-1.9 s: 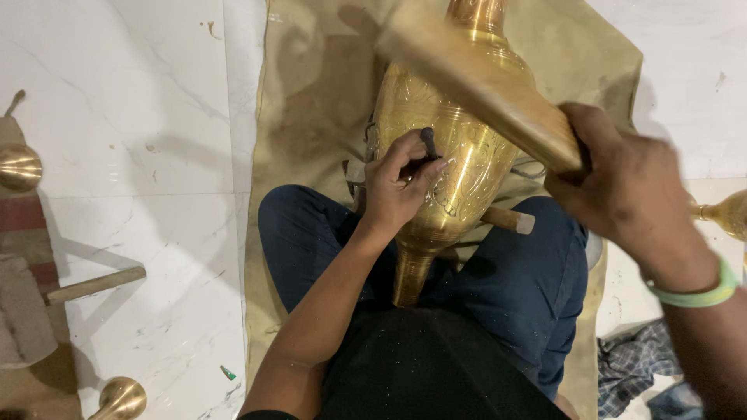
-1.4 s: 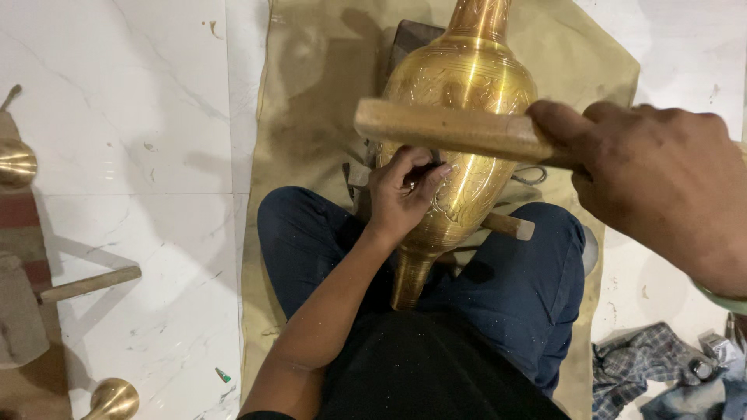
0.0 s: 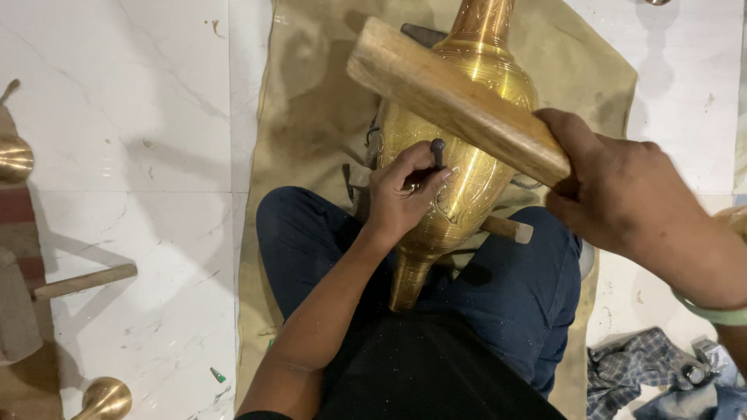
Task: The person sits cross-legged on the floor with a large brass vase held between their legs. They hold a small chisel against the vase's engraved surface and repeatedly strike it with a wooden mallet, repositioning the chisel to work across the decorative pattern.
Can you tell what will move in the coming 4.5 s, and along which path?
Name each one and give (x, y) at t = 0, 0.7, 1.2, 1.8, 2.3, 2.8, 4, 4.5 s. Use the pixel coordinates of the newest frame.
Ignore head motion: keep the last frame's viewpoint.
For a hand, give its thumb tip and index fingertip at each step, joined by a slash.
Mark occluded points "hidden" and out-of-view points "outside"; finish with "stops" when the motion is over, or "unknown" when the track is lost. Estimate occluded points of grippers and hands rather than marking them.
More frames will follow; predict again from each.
flat wooden mallet stick: (467, 107) (467, 132) (472, 135) (473, 144) (468, 110) (477, 136) (474, 135) (468, 121)
right hand: (550, 191)/(538, 114) (569, 171)/(547, 121) (581, 193)/(559, 147) (578, 189)/(553, 140) (534, 203)/(533, 124) (565, 179)/(546, 133) (563, 187)/(543, 132) (558, 177)/(536, 134)

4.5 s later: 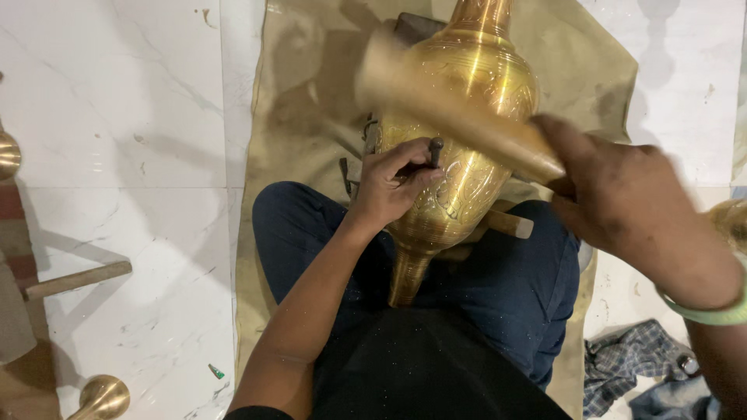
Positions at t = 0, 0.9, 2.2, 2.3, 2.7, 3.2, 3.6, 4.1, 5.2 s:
small dark metal chisel: (434, 153) (427, 154) (438, 139) (440, 135) (437, 137) (435, 139) (429, 140) (411, 145) (435, 178)
flat wooden mallet stick: (467, 114) (463, 106) (465, 107) (466, 89) (472, 101) (466, 76) (467, 110) (500, 134) (477, 155)
left hand: (443, 176)/(437, 148) (434, 176)/(427, 147) (447, 157)/(436, 123) (448, 157)/(438, 124) (447, 156)/(435, 123) (446, 158)/(433, 126) (442, 159)/(428, 127) (430, 167)/(413, 134) (444, 185)/(435, 171)
right hand: (558, 171)/(537, 127) (527, 200)/(526, 114) (570, 171)/(552, 117) (550, 161)/(533, 80) (567, 155)/(543, 86) (547, 155)/(531, 72) (569, 141)/(546, 92) (564, 186)/(558, 149) (542, 222)/(556, 169)

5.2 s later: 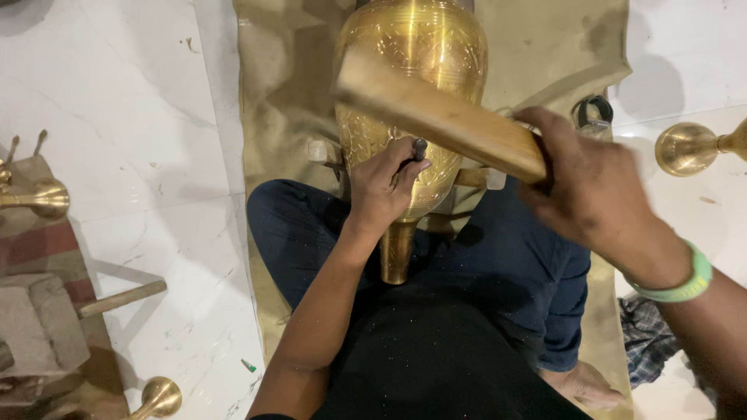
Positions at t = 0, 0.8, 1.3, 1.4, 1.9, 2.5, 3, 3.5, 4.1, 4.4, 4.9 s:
small dark metal chisel: (418, 152) (422, 153) (421, 159) (420, 160) (428, 139) (433, 138) (434, 138) (430, 144) (433, 138) (428, 143) (431, 135)
flat wooden mallet stick: (449, 119) (561, 97) (474, 149) (479, 160) (534, 125) (492, 98) (499, 97) (471, 124) (483, 116) (470, 130) (494, 93)
left hand: (429, 157)/(415, 144) (430, 163)/(421, 146) (429, 168)/(422, 147) (427, 165)/(420, 141) (433, 158)/(428, 124) stops
right hand: (532, 176)/(531, 116) (513, 181)/(515, 140) (544, 215)/(535, 154) (543, 222)/(544, 163) (538, 204)/(570, 164) (536, 173)/(550, 109) (535, 189)/(540, 119) (540, 195)/(537, 124) (534, 186)/(543, 111) (539, 192)/(537, 122) (542, 193)/(535, 119)

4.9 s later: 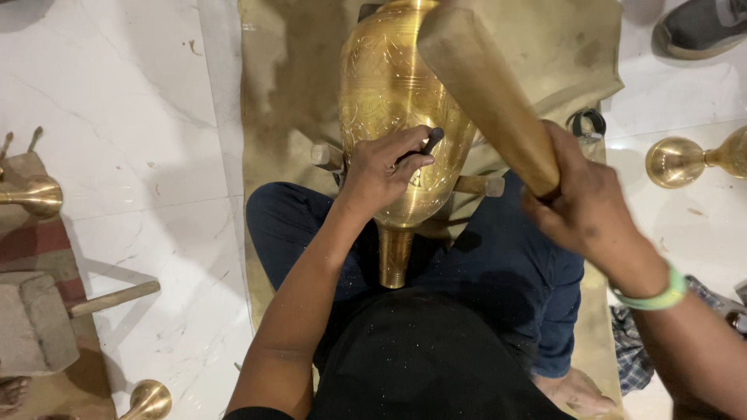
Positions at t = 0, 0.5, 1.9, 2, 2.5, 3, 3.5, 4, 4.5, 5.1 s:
small dark metal chisel: (431, 141) (429, 140) (422, 141) (424, 138) (425, 140) (428, 141) (427, 144) (432, 143) (434, 145) (401, 115)
flat wooden mallet stick: (493, 103) (477, 114) (462, 121) (519, 87) (591, 98) (505, 117) (474, 136) (543, 126) (496, 154) (552, 174)
left hand: (432, 161)/(429, 134) (433, 161)/(427, 130) (430, 159)/(423, 126) (428, 156)/(421, 125) (428, 158)/(421, 128) (431, 159)/(427, 132) (431, 161)/(427, 137) (431, 162)/(433, 135) (431, 163)/(433, 138) (418, 143)/(415, 115)
right hand: (538, 201)/(532, 129) (530, 187)/(535, 115) (533, 190)/(532, 125) (525, 182)/(544, 117) (507, 190)/(525, 157) (509, 213)/(529, 149) (509, 216)/(537, 156) (514, 225)/(547, 164) (510, 236)/(547, 166) (531, 247)/(570, 202)

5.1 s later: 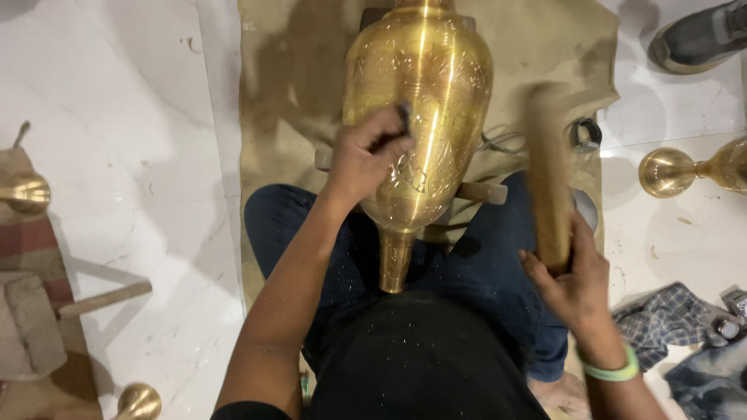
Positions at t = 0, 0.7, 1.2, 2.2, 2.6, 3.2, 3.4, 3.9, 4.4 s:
small dark metal chisel: (403, 120) (442, 141) (445, 139) (449, 142) (451, 141) (446, 142) (452, 138) stops
flat wooden mallet stick: (550, 181) (575, 109) (563, 88) (507, 115) (495, 119) (486, 124) (508, 131) (494, 116) (570, 89)
left hand: (419, 148)/(417, 120) (438, 162)/(447, 125) (444, 160)/(448, 131) (444, 162)/(454, 131) stops
right hand: (528, 253)/(567, 209) (531, 193)/(574, 149) (529, 185)/(559, 126) (537, 187)/(559, 129) (536, 189)/(557, 134) (531, 189)/(547, 132) (533, 189)/(545, 131) (536, 186)/(556, 126) (535, 184)/(564, 125)

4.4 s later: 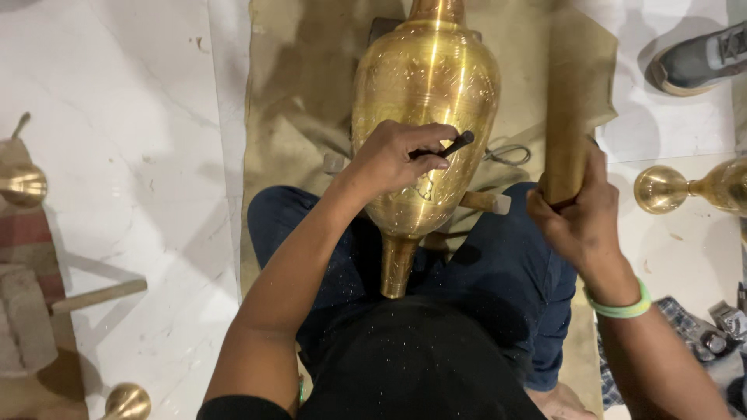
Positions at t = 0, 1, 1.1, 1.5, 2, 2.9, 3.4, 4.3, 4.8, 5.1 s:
small dark metal chisel: (454, 146) (453, 142) (453, 141) (451, 143) (454, 145) (452, 147) (454, 148) (410, 102) (421, 118) (420, 123)
flat wooden mallet stick: (572, 105) (540, 120) (524, 129) (612, 111) (513, 156) (649, 170) (568, 201) (543, 224) (582, 216) (541, 163)
left hand: (449, 166)/(459, 137) (448, 164)/(455, 130) (447, 162)/(455, 128) (446, 163)/(454, 133) (448, 164)/(458, 132) (445, 165)/(455, 135) (446, 163)/(458, 135) (424, 126)/(421, 101) (434, 136)/(422, 101) (435, 140)/(417, 108)
right hand: (535, 196)/(565, 139) (539, 203)/(569, 148) (545, 204)/(558, 151) (524, 209)/(566, 166) (518, 227)/(554, 173) (534, 213)/(561, 186) (517, 238)/(549, 191) (514, 281)/(548, 246) (515, 251)/(543, 242) (512, 221)/(545, 192)

